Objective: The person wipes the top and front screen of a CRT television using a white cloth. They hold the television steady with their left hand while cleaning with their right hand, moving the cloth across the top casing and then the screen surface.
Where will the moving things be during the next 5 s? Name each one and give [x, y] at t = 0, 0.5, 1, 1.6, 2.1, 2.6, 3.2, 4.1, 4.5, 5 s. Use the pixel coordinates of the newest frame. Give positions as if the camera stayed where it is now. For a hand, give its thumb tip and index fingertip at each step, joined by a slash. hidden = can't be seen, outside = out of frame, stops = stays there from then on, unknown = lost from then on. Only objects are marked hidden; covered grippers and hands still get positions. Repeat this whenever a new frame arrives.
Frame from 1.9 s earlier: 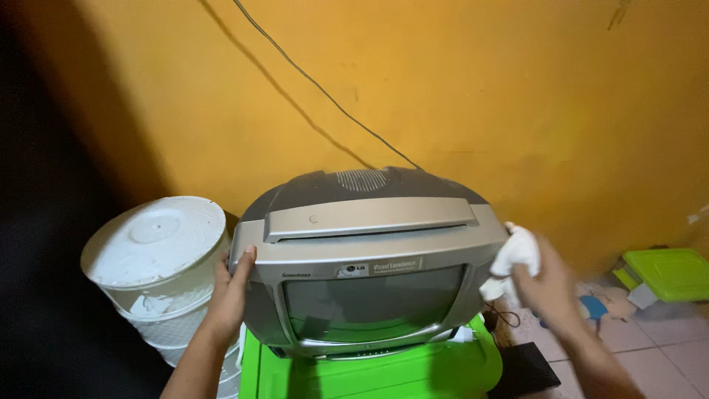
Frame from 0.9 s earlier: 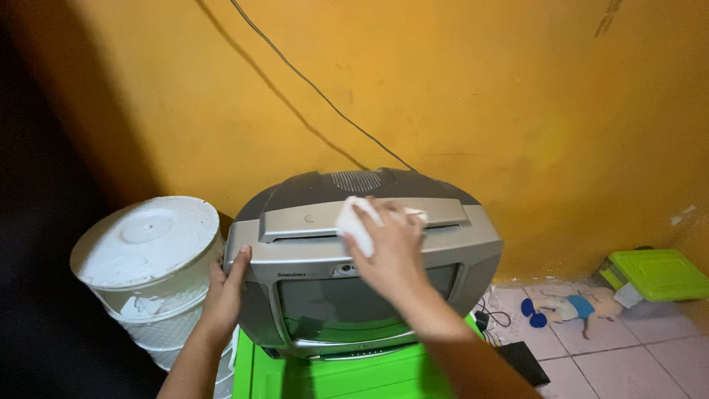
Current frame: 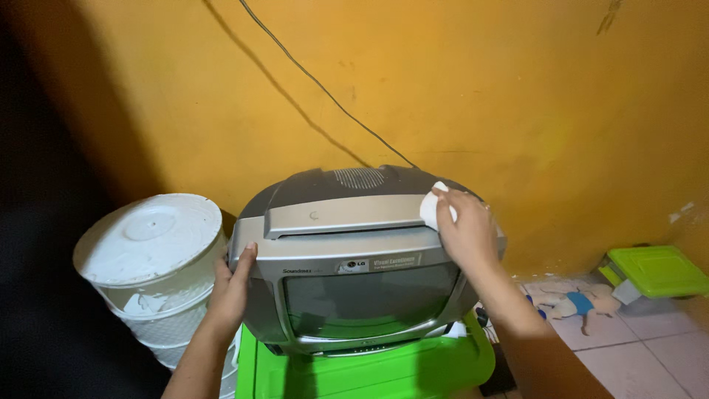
white cloth: [436, 206] [356, 199] [302, 217] [436, 207] [378, 210] [322, 215] [428, 207] [336, 218] [429, 209] [326, 214]
right hand: [441, 198]/[436, 189] [328, 201]/[343, 194] [287, 234]/[291, 204] [427, 206]/[432, 193] [360, 217]/[370, 195] [305, 229]/[311, 201] [418, 208]/[421, 192] [320, 232]/[324, 203] [420, 210]/[424, 194] [308, 224]/[315, 198]

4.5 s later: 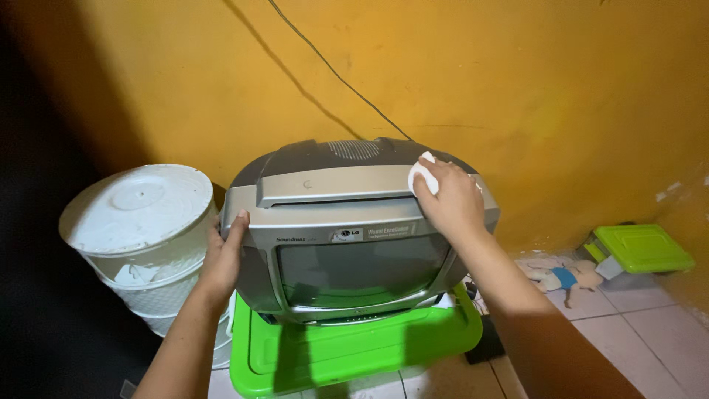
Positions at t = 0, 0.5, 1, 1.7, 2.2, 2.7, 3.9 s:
white cloth: [427, 176] [323, 180] [364, 179] [343, 178] [331, 181] [397, 176] [406, 177]
right hand: [418, 176]/[422, 161] [305, 190]/[312, 164] [353, 190]/[352, 167] [326, 189]/[335, 162] [312, 193]/[319, 166] [383, 181]/[390, 161] [392, 182]/[398, 161]

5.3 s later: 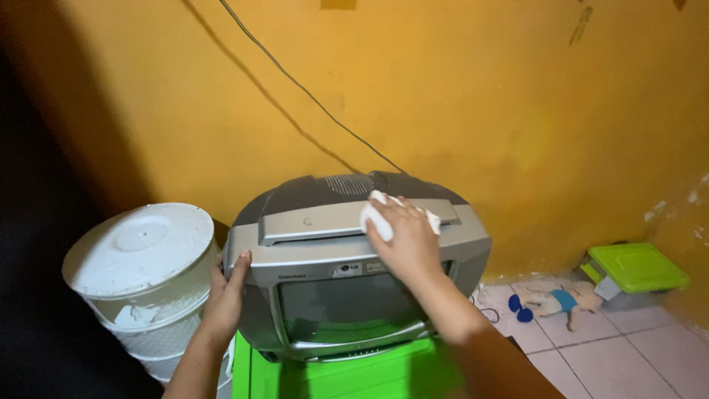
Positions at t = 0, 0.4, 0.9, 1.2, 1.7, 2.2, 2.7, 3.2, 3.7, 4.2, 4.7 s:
white cloth: [382, 216] [355, 215] [304, 226] [387, 213] [365, 213] [314, 226] [422, 211] [331, 218] [336, 220] [423, 212] [332, 219]
right hand: [369, 222]/[373, 201] [341, 225]/[347, 201] [288, 237]/[292, 212] [373, 222]/[378, 200] [350, 222]/[358, 199] [296, 240]/[299, 212] [410, 212]/[415, 197] [314, 228]/[323, 202] [318, 232]/[324, 207] [412, 214]/[417, 198] [313, 227]/[322, 202]

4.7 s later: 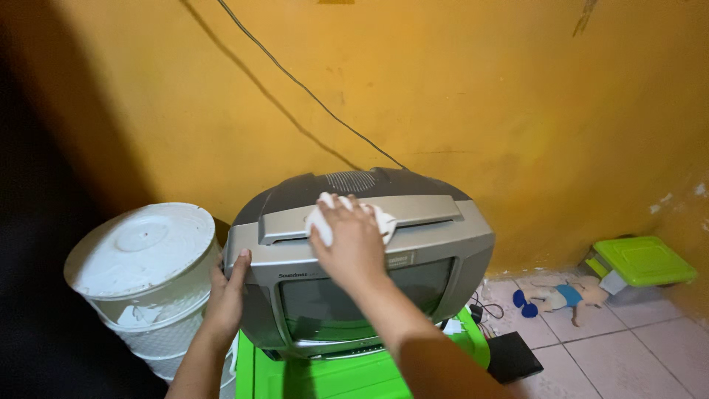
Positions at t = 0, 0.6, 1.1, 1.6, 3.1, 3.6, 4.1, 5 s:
white cloth: [332, 217] [380, 216] [369, 214] [295, 227] [340, 328] [374, 299] [312, 309] [378, 287]
right hand: [313, 226]/[322, 200] [364, 223]/[369, 203] [353, 220]/[360, 200] [274, 242]/[279, 212] [352, 346]/[310, 339] [397, 318]/[350, 310] [315, 341]/[275, 325] [394, 303]/[351, 294]

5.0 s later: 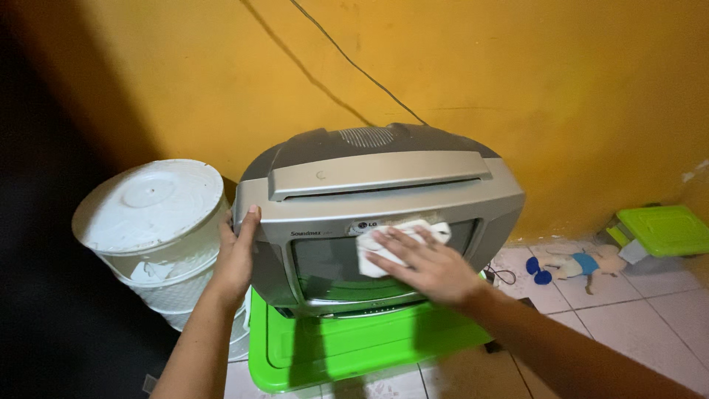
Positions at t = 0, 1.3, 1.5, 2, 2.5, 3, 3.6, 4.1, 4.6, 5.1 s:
white cloth: [394, 245] [409, 253] [364, 257] [351, 293] [452, 261] [342, 254] [410, 287] [391, 249] [330, 288] [435, 274]
right hand: [410, 262]/[367, 252] [434, 270]/[387, 263] [387, 271]/[341, 261] [377, 317]/[346, 310] [459, 299]/[427, 273] [372, 271]/[316, 261] [410, 310]/[386, 296] [415, 269]/[368, 261] [352, 314]/[318, 300] [456, 291]/[420, 287]

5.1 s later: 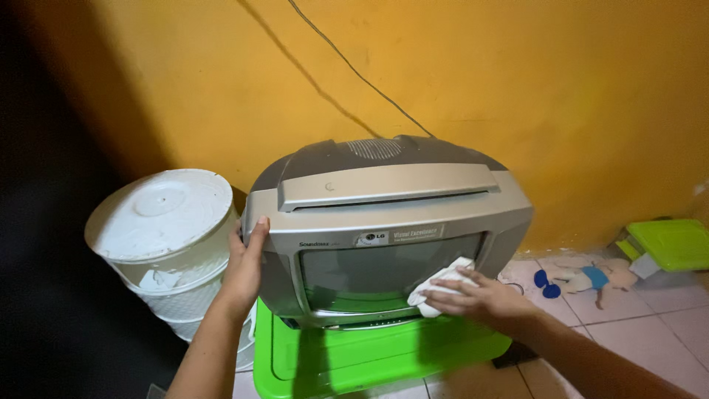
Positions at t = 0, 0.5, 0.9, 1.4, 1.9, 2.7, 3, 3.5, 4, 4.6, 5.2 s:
white cloth: [441, 286] [367, 266] [349, 303] [445, 282] [335, 279] [428, 294] [382, 271] [328, 305] [431, 298] [331, 275] [402, 307]
right hand: [462, 304]/[426, 298] [391, 283]/[348, 276] [375, 328]/[342, 317] [467, 304]/[428, 294] [368, 298]/[323, 289] [452, 306]/[413, 308] [407, 293]/[371, 280] [350, 327]/[321, 312] [455, 313]/[417, 310] [365, 296]/[319, 288] [416, 321]/[393, 314]

